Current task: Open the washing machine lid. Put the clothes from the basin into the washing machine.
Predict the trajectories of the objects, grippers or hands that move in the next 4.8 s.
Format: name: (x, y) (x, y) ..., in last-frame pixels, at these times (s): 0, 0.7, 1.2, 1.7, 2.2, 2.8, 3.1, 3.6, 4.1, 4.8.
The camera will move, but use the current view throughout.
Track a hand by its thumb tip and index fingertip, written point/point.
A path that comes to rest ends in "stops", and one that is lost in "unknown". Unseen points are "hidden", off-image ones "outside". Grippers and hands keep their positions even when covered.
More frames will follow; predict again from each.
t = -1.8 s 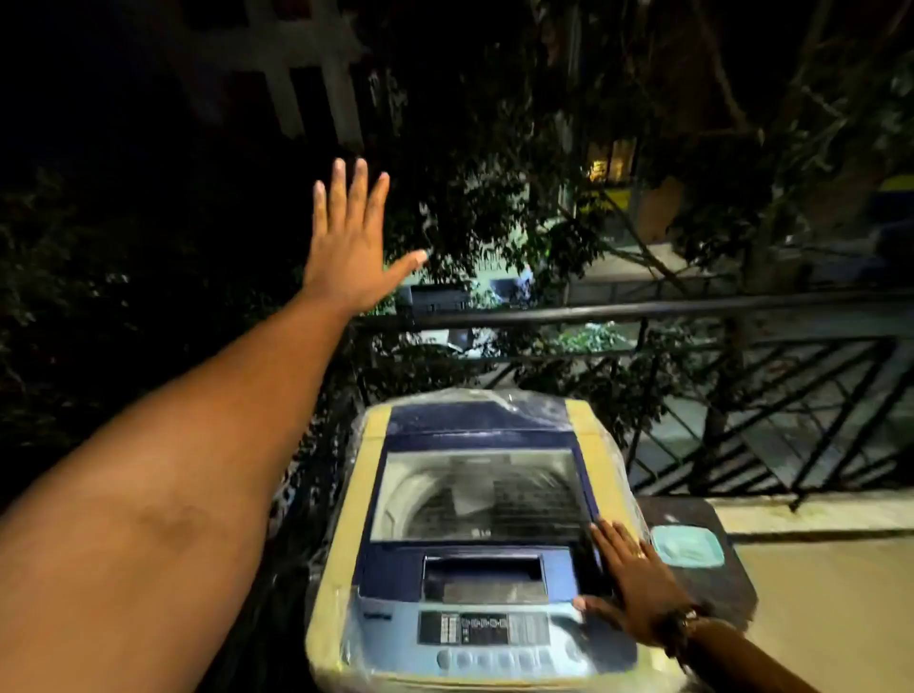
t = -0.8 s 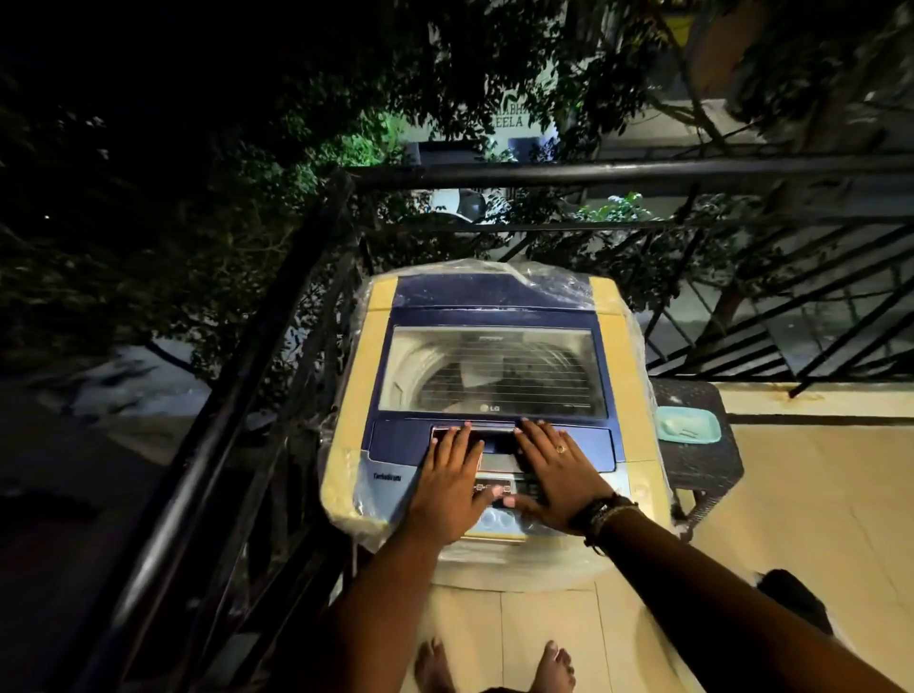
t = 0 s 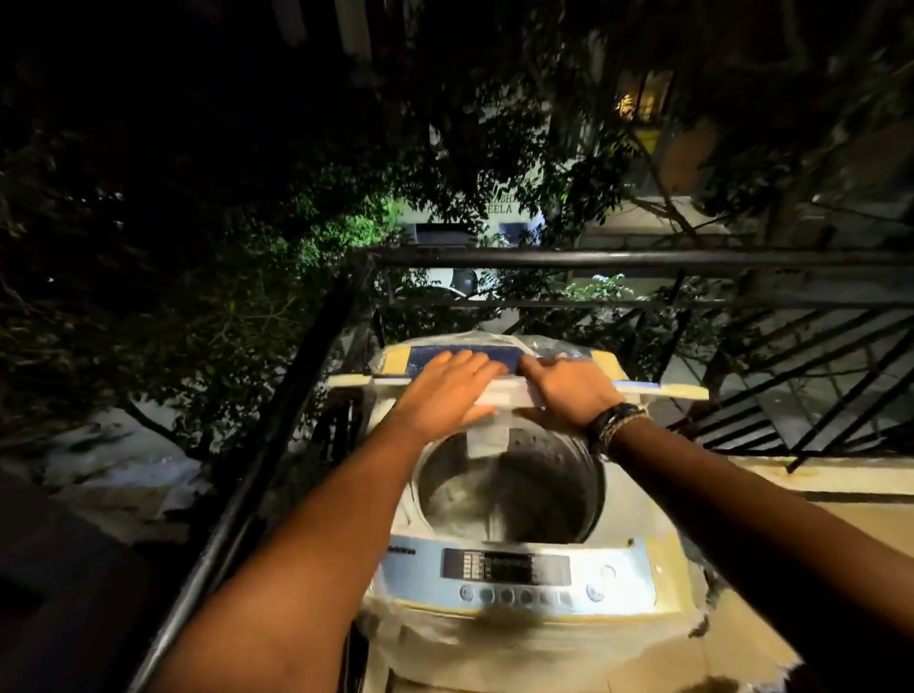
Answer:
washing machine lid: (511, 380) (516, 334) (508, 336) (508, 334) (492, 322) stops
left hand: (494, 413)/(498, 372) (482, 297)/(464, 240) (493, 295)/(466, 247) (495, 297)/(473, 246) (557, 412)/(547, 356) (907, 674)/outside outside outside outside outside
right hand: (517, 401)/(525, 363) (515, 287)/(540, 237) (507, 311)/(538, 245) (521, 318)/(552, 246) (571, 427)/(608, 350) outside outside outside outside outside

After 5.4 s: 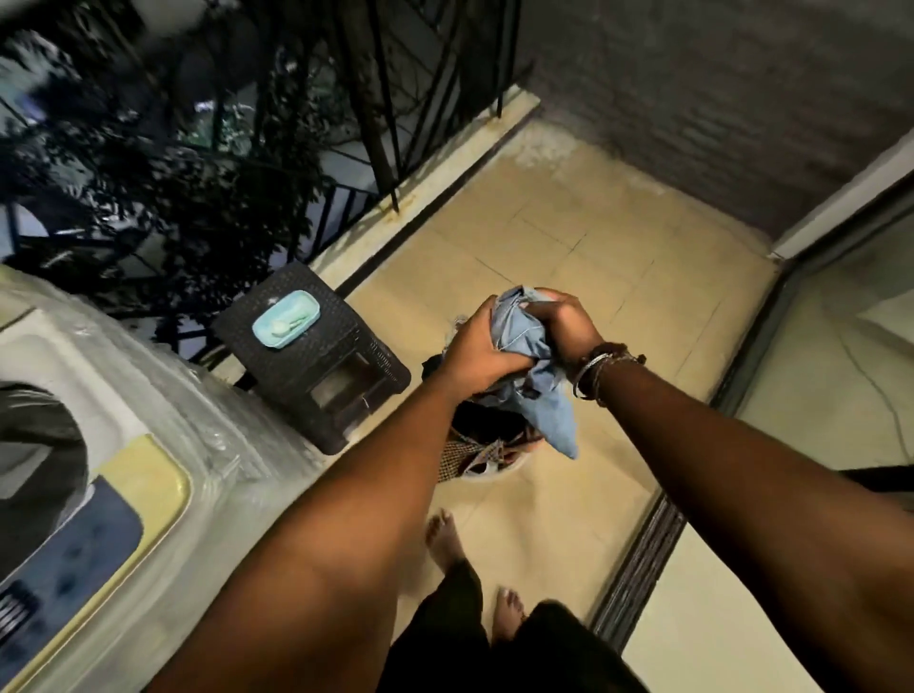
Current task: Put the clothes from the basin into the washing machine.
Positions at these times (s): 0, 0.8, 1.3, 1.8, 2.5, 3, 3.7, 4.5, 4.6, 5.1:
light blue garment: (526, 357) (417, 218) outside outside outside stops
black garment: (486, 423) (486, 423) (486, 423) (486, 423) (486, 423) (486, 423) (486, 423) (473, 409) (473, 410) (526, 345)
left hand: (534, 362)/(517, 305) outside outside outside outside outside (342, 405)/(321, 358) (456, 440)/(463, 403) (457, 451)/(461, 414) (518, 342)/(514, 290)
right hand: (516, 313)/(510, 307) (484, 333)/(478, 325) unknown

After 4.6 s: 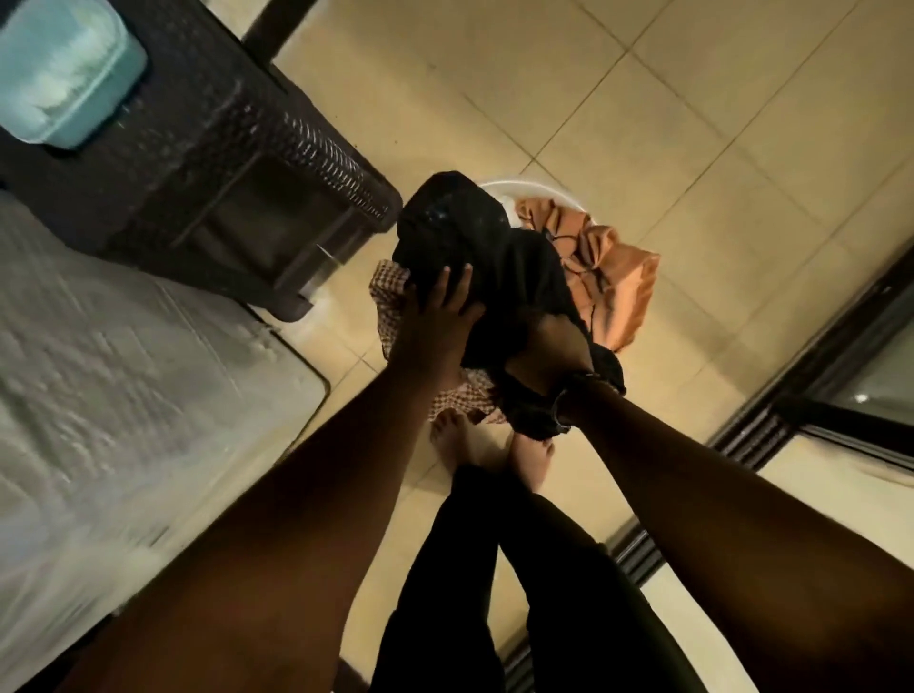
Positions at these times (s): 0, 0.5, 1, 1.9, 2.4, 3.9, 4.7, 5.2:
black garment: (503, 293) (760, 213) hidden hidden outside stops
brown checkered cloth: (450, 389) (450, 389) (450, 389) (450, 389) (450, 389) (478, 360) (372, 230) hidden

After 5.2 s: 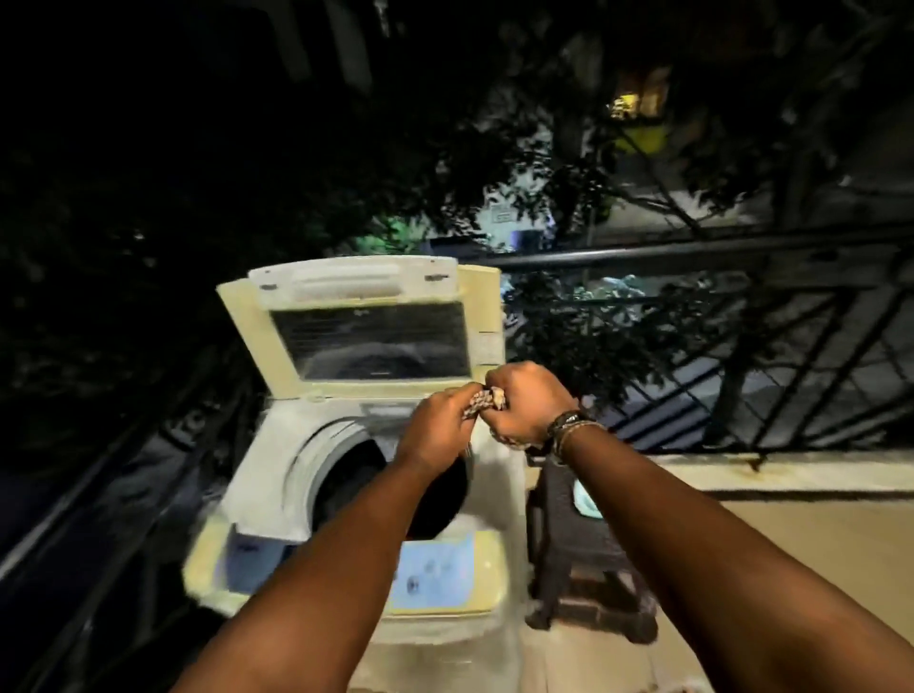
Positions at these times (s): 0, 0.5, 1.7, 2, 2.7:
brown checkered cloth: (486, 403) (390, 469) (404, 510) (404, 510) hidden
left hand: (470, 420)/(485, 395) (365, 477)/(357, 438) (556, 578)/(576, 506) outside outside
right hand: (485, 409)/(502, 404) (387, 476)/(404, 421) outside outside outside

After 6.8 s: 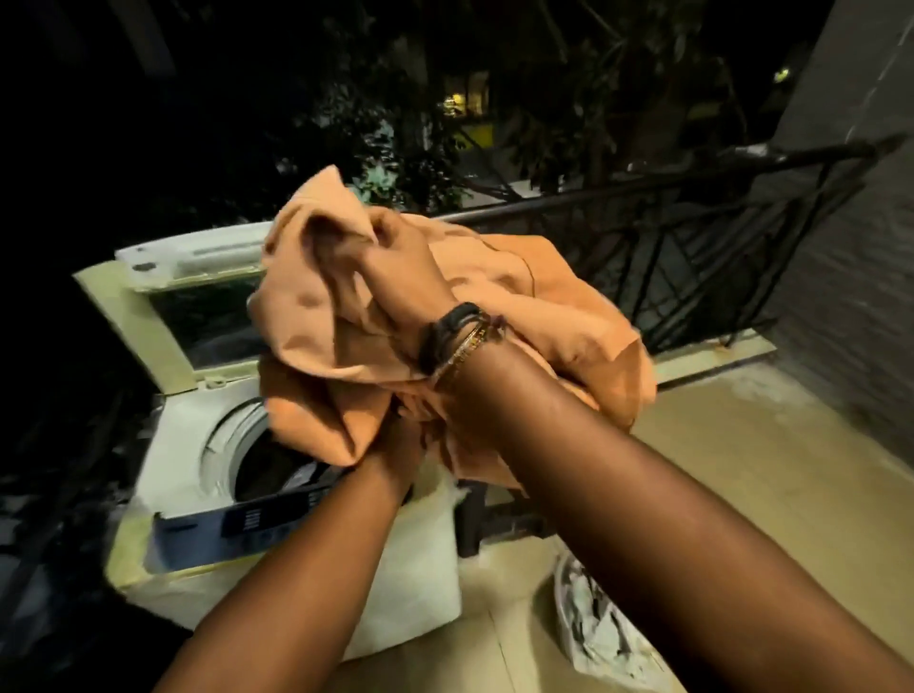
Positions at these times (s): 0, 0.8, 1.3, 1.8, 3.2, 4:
orange cloth: (443, 329) (282, 410) (297, 418) (302, 462) (317, 457) (317, 457)
white cloth: hidden hidden hidden hidden (636, 561) (622, 591)
right hand: (330, 253)/(336, 233) (278, 386)/(274, 358) (305, 410)/(286, 379) (305, 450)/(292, 406) (659, 609)/(649, 544) (618, 623)/(623, 601)

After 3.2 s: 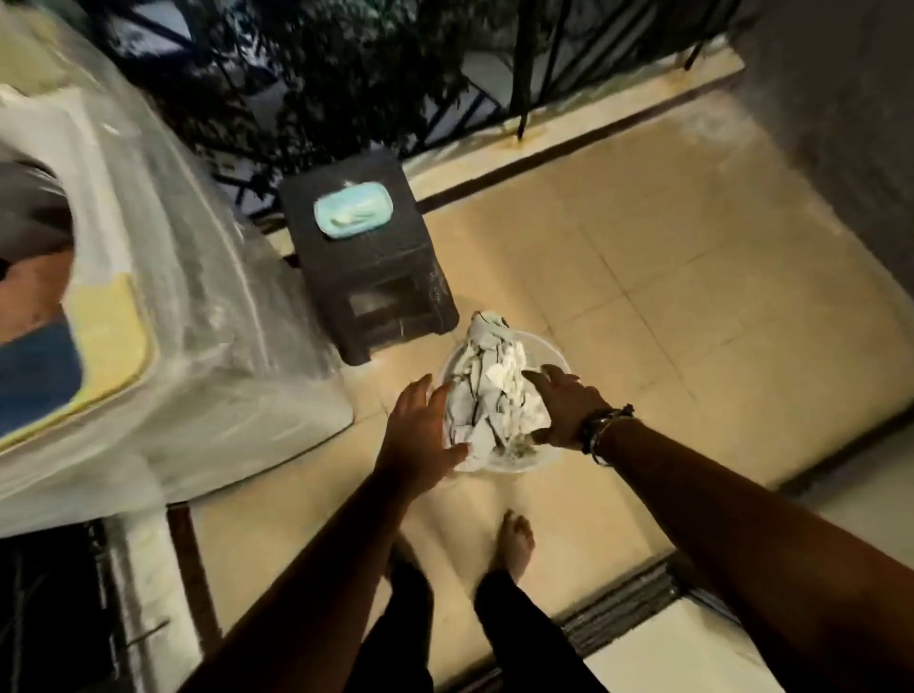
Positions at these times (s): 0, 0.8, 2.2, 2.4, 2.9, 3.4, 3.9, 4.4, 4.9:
white cloth: (507, 389) (506, 398) (606, 333) (565, 298) (162, 173) outside (12, 293) (49, 298) (49, 298)
left hand: (472, 446)/(449, 381) (485, 429)/(484, 401) (627, 336)/(610, 287) (618, 259)/(575, 220) unknown
right hand: (525, 441)/(526, 366) (500, 426)/(508, 404) (682, 221)/(743, 220) (684, 242)/(687, 225) (118, 282)/(124, 286) outside outside outside (243, 350)/(326, 287)

